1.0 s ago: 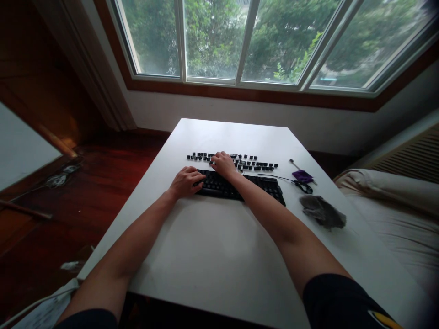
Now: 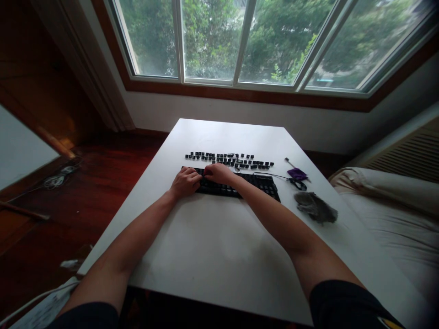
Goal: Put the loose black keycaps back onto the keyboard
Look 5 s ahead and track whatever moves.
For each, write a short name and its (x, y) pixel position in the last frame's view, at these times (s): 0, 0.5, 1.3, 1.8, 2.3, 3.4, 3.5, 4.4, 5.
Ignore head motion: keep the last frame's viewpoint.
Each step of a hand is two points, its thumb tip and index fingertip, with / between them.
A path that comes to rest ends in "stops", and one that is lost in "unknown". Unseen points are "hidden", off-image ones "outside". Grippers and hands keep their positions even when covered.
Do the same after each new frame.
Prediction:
black keycap: hidden hidden (214, 164) (215, 163) (215, 162) (208, 175) (208, 176) hidden hidden
black keycap: hidden hidden hidden hidden hidden hidden hidden (220, 162) (214, 172)
left hand: (198, 182)/(203, 181) (198, 180)/(201, 179) (203, 184)/(207, 177) (201, 184)/(207, 179) (202, 184)/(207, 181) (202, 184)/(208, 180) (203, 185)/(210, 180) (209, 190)/(213, 179) (208, 189)/(210, 180)
right hand: (207, 178)/(206, 176) (205, 176)/(206, 175) (222, 169)/(220, 170) (215, 165)/(215, 161) (215, 163)/(215, 161) (211, 178)/(208, 176) (211, 177)/(209, 175) (220, 165)/(219, 162) (215, 173)/(214, 173)

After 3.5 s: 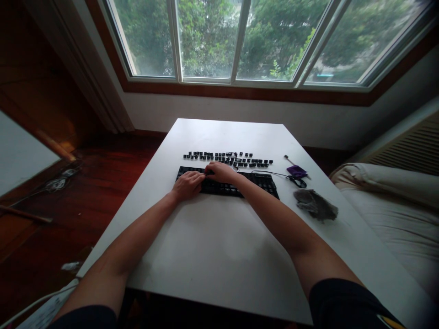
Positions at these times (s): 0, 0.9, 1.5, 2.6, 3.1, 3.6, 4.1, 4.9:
black keycap: hidden (218, 161) (211, 171) (209, 176) hidden hidden hidden hidden
black keycap: hidden hidden hidden hidden (221, 164) (221, 161) (217, 163) (213, 176)
left hand: (200, 184)/(207, 179) (206, 189)/(210, 179) (206, 188)/(208, 179) (206, 190)/(210, 180) (209, 193)/(216, 180) stops
right hand: (208, 177)/(206, 175) (218, 164)/(217, 161) (213, 173)/(212, 172) (211, 179)/(210, 173) (228, 167)/(227, 167) (222, 164)/(221, 160) (218, 164)/(217, 163) (216, 178)/(215, 176)

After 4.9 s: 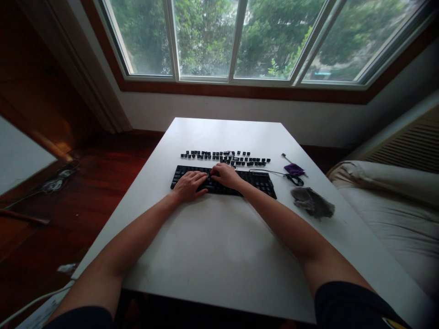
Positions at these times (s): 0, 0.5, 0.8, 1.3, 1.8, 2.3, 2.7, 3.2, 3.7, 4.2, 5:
black keycap: hidden hidden hidden hidden (224, 161) (221, 161) (217, 172) (217, 175) (219, 175) (218, 177) hidden
left hand: (207, 190)/(210, 177) (210, 188)/(212, 172) (222, 182)/(219, 165) (224, 182)/(219, 168) (224, 163)/(224, 160) (223, 162)/(222, 161) (217, 174)/(219, 173) (217, 177)/(217, 175) (218, 178)/(218, 176) (218, 175)/(217, 165) (228, 163)/(229, 160)
right hand: (213, 177)/(212, 175) (226, 178)/(223, 175) (230, 176)/(229, 175) stops

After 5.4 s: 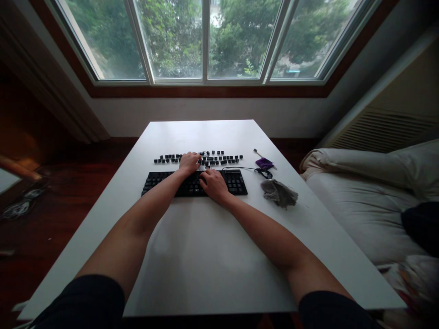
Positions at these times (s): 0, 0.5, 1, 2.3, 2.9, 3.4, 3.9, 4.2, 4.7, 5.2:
black keycap: (200, 161) (197, 162) (197, 163) (193, 178) hidden hidden hidden hidden hidden hidden
black keycap: hidden hidden hidden hidden (203, 164) (203, 161) (198, 162) (196, 176) stops
left hand: (200, 163)/(201, 161) (197, 165)/(198, 163) (196, 165)/(197, 163) (194, 178)/(193, 171) (194, 180)/(192, 171) (195, 195)/(194, 177) stops
right hand: (200, 180)/(200, 179) (201, 180)/(201, 179) (201, 180)/(201, 179) (201, 179)/(201, 178) (207, 172)/(205, 172) (203, 162)/(204, 158) (200, 163)/(199, 162) (199, 178)/(196, 176) stops

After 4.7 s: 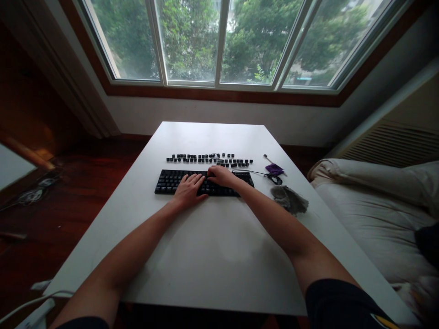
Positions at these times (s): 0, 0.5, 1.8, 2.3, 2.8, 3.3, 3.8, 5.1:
right hand: (210, 179)/(209, 177) (210, 178)/(209, 176) (211, 176)/(210, 175) (211, 180)/(208, 179) (210, 181)/(207, 179) (211, 180)/(210, 178) (210, 180)/(210, 179) (218, 165)/(217, 163)

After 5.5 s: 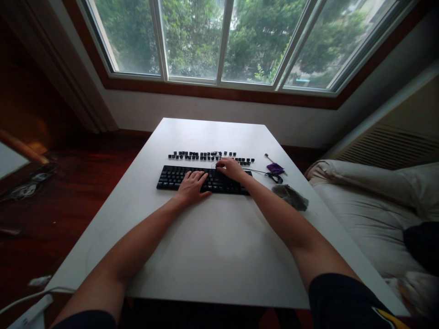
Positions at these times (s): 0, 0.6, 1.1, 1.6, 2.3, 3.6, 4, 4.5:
black keycap: (217, 166) (214, 175) (216, 175) hidden hidden hidden hidden hidden
black keycap: hidden hidden hidden (224, 163) (223, 163) (219, 175) stops
left hand: (210, 192)/(210, 174) (210, 191)/(211, 175) (214, 192)/(214, 174) (216, 192)/(220, 179) (215, 191)/(216, 177) stops
right hand: (219, 168)/(216, 167) (216, 177)/(214, 175) (221, 173)/(217, 172) (228, 165)/(227, 162) (224, 164)/(223, 163) (221, 177)/(218, 176) (221, 177)/(219, 176) (222, 177)/(219, 172)

